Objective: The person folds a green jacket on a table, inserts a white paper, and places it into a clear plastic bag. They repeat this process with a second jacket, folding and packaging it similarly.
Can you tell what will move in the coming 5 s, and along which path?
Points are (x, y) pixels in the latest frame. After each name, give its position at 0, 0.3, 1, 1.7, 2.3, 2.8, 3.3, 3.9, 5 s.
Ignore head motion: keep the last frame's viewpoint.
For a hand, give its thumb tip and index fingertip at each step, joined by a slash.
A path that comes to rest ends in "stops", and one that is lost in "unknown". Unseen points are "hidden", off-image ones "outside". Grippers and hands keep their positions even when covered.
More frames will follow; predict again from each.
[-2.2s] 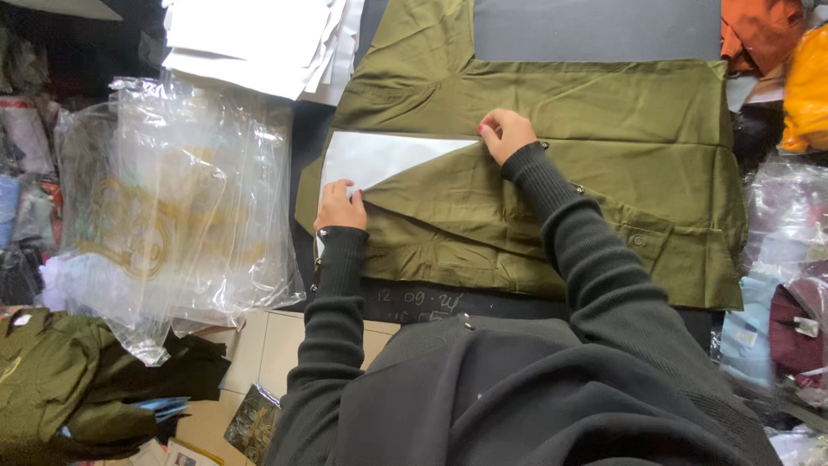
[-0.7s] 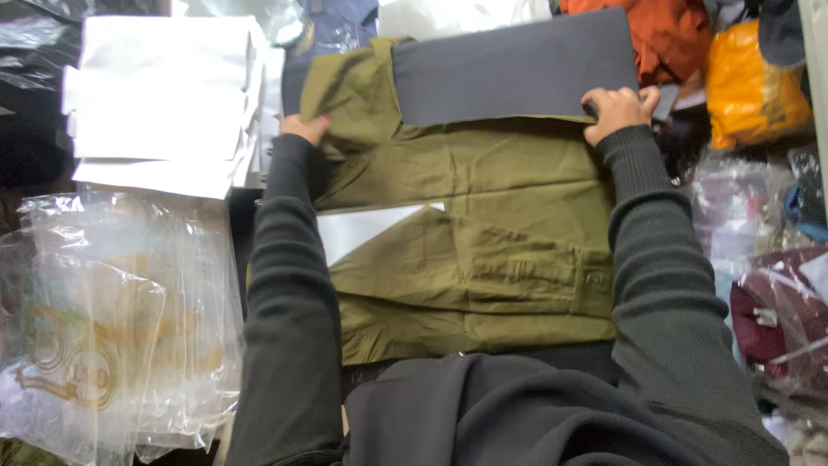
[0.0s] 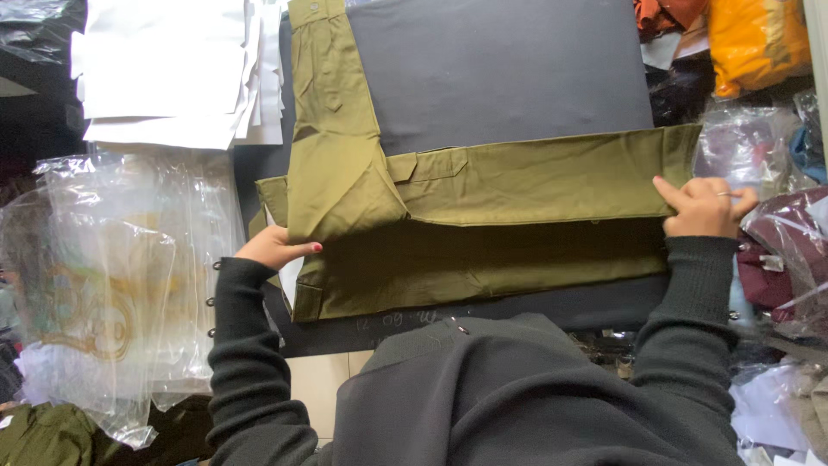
olive green jacket: (466, 220) (472, 222) (477, 223) (480, 220) (457, 221) (458, 228) (412, 251) (446, 234) (466, 218)
left hand: (316, 250)/(314, 246) (314, 247)/(297, 233) (458, 192)/(444, 155) (457, 196)/(443, 156) (326, 89)/(304, 60) (349, 97)/(352, 101) (358, 364)/(354, 341) (393, 237)/(376, 197) (335, 228)/(327, 229)
right hand: (682, 209)/(661, 195) (663, 211)/(645, 194) (564, 156)/(562, 142) (591, 143)/(627, 113) (591, 147)/(632, 121) (559, 138)/(575, 128) (471, 312)/(420, 298) outside (609, 193)/(621, 187)

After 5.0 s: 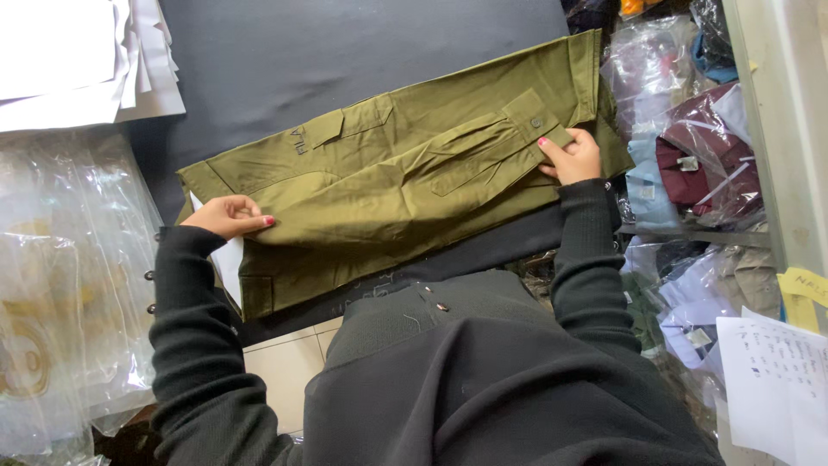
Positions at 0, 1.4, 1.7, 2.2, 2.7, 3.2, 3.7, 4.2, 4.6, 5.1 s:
olive green jacket: (408, 188) (366, 180) (356, 173) (352, 176) (363, 181) (364, 185) (373, 178) (351, 197) (348, 192) (331, 209)
left hand: (267, 220)/(259, 222) (514, 43)/(514, 80) (552, 23)/(519, 83) (528, 74)/(509, 67) (561, 128)/(571, 92) (556, 126)/(556, 118) (578, 92)/(570, 89) (407, 135)/(395, 80) (275, 239)/(263, 222) (285, 246)/(250, 239)
right hand: (544, 141)/(554, 133) (563, 130)/(574, 107) (559, 143)/(555, 102) (565, 156)/(547, 119) (546, 178)/(554, 148) (565, 169)/(581, 164) (522, 176)/(536, 150) (392, 258)/(389, 222) (384, 319)/(371, 313) (246, 203)/(207, 197)

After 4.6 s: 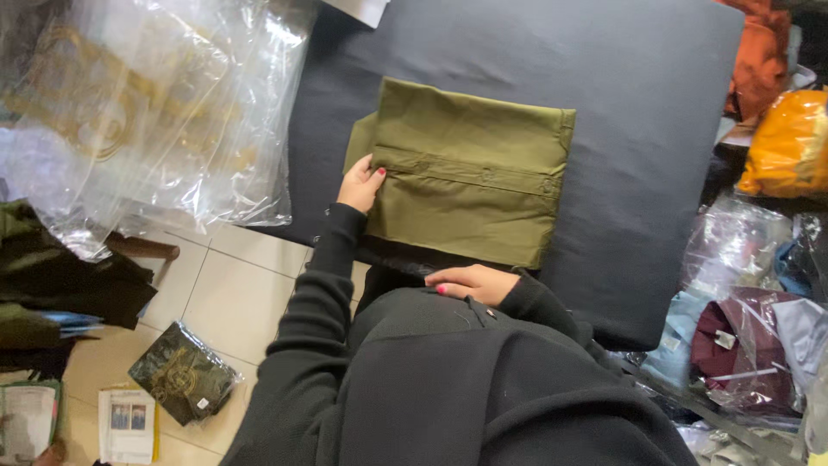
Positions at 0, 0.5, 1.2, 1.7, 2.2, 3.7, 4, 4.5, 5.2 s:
olive green jacket: (466, 172) (472, 173) (471, 177) (458, 119) (426, 178) (608, 161) (607, 158) (655, 170) (655, 170)
clear plastic bag with gold logo: hidden hidden hidden hidden hidden hidden hidden (201, 90) (220, 83)
left hand: (383, 166)/(382, 147) (399, 176)/(379, 149) (411, 210)/(379, 209) (382, 164)/(362, 150) (390, 252)/(402, 247) (551, 168)/(545, 145) (511, 175)/(512, 150) (161, 125)/(137, 105) (166, 114)/(138, 88)
right hand: (443, 288)/(429, 276) (409, 119)/(389, 93) (410, 108)/(407, 103) (459, 17)/outside (528, 223)/(508, 215) (665, 208)/(679, 207) (658, 197)/(684, 198) (510, 154)/(514, 135) (428, 159)/(425, 146)

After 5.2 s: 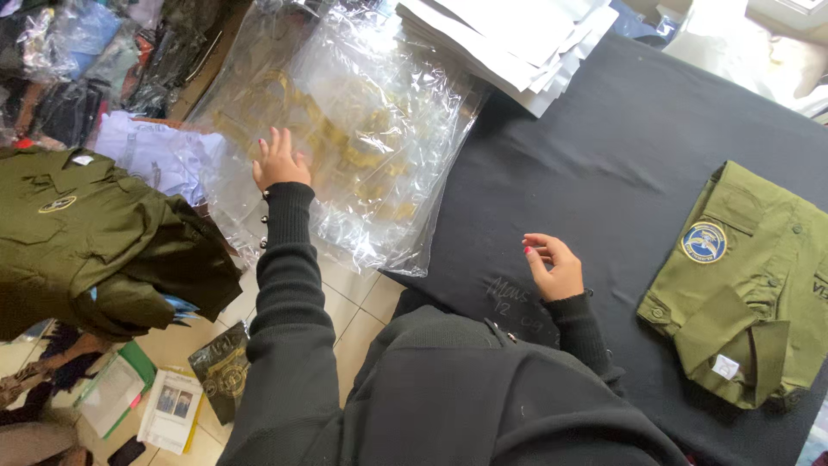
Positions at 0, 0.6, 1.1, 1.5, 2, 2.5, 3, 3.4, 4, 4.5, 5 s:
olive green jacket: (748, 282) (748, 282) (748, 282) (748, 282) (748, 282) (748, 282) (715, 306) (710, 314) (701, 324) (689, 314) (706, 371)
clear plastic bag with gold logo: (349, 136) (597, 175) (658, 260) (643, 254) (655, 248) (607, 245) (606, 244) (606, 244) (606, 244) (606, 244) (598, 210)
left hand: (298, 152)/(284, 128) (476, 199)/(499, 202) (552, 226)/(570, 239) (617, 275)/(636, 250) (610, 271)/(631, 248) (573, 265)/(605, 244) (716, 251)/(700, 211) (724, 237)/(718, 226) (743, 299)/(765, 239) (616, 286)/(628, 275) (514, 292)/(561, 276)
right hand: (529, 248)/(528, 235) (696, 274)/(637, 238) (722, 357)/(727, 347) (669, 352)/(668, 345) (658, 367)/(662, 363) (765, 412)/(763, 409) (819, 303)/outside outside (807, 255)/(804, 251) (774, 255)/(794, 261) (781, 327)/(781, 308)

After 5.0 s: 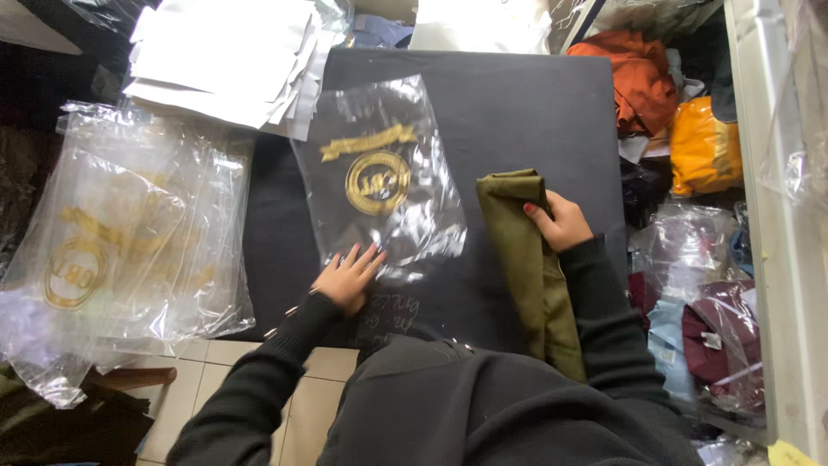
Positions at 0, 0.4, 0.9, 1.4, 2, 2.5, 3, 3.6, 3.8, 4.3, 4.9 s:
olive green jacket: (530, 265) (510, 285) (493, 293) (507, 300) (503, 257) (517, 238) (510, 240) (493, 205) (480, 182) (482, 175) (487, 167)
clear plastic bag with gold logo: (378, 181) (388, 143) (388, 143) (459, 149) (501, 167) (483, 169) (484, 173) (477, 162) (463, 157) (470, 159) (475, 150)
left hand: (358, 284)/(384, 250) (413, 213)/(422, 202) (411, 210)/(413, 201) (441, 233)/(454, 204) (475, 267)/(481, 234) (438, 233)/(449, 228) (435, 233)/(437, 234) (439, 232)/(432, 226) (438, 226)/(418, 210) (546, 227)/(565, 209) (567, 229)/(575, 209)
right hand: (529, 204)/(530, 189) (521, 247)/(524, 223) (474, 247)/(482, 229) (464, 235)/(470, 217) (510, 177)/(522, 163) (440, 203)/(447, 178) (571, 297)/(608, 279) (522, 294)/(529, 276) (509, 267)/(514, 254) (543, 239)/(547, 231) (529, 227)/(536, 218)

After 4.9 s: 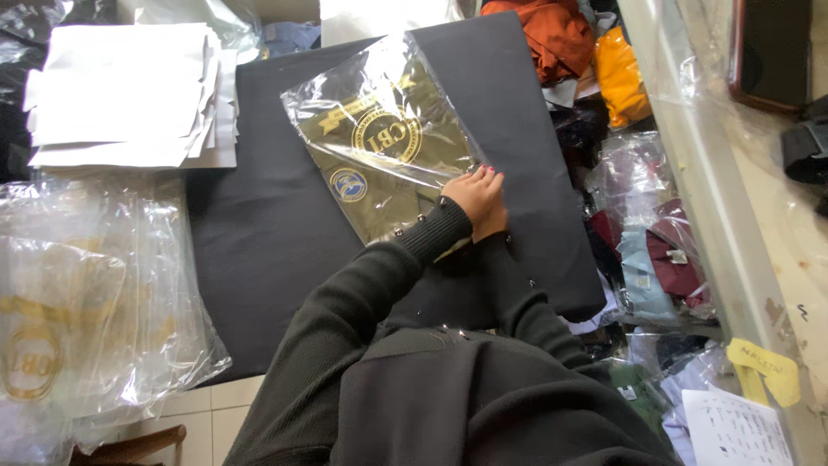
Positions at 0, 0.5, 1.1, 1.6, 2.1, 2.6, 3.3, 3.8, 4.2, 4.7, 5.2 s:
olive green jacket: (395, 155) (389, 160) (377, 137) (376, 141) (373, 143) (366, 147) (396, 111) (384, 153) (366, 157) (374, 159) (372, 159)
clear plastic bag with gold logo: (388, 140) (382, 148) (372, 131) (375, 142) (372, 140) (366, 147) (396, 118) (386, 159) (367, 161) (375, 163) (373, 163)
left hand: (500, 191)/(502, 170) (375, 240)/(365, 207) (357, 229)/(355, 228) (413, 228)/(407, 193) (428, 223)/(435, 188) (381, 237)/(377, 207) (348, 230)/(350, 212) (331, 244)/(339, 234) (320, 273)/(321, 241) (360, 270)/(356, 268) (357, 274)/(355, 272)
right hand: (466, 198)/(471, 188) (397, 270)/(390, 261) (380, 214)/(378, 211) (427, 222)/(429, 202) (426, 207)/(422, 202) (489, 202)/(486, 197) (443, 79)/(437, 60) (351, 231)/(342, 210) (421, 238)/(398, 232) (457, 240)/(454, 231) (396, 267)/(388, 260)

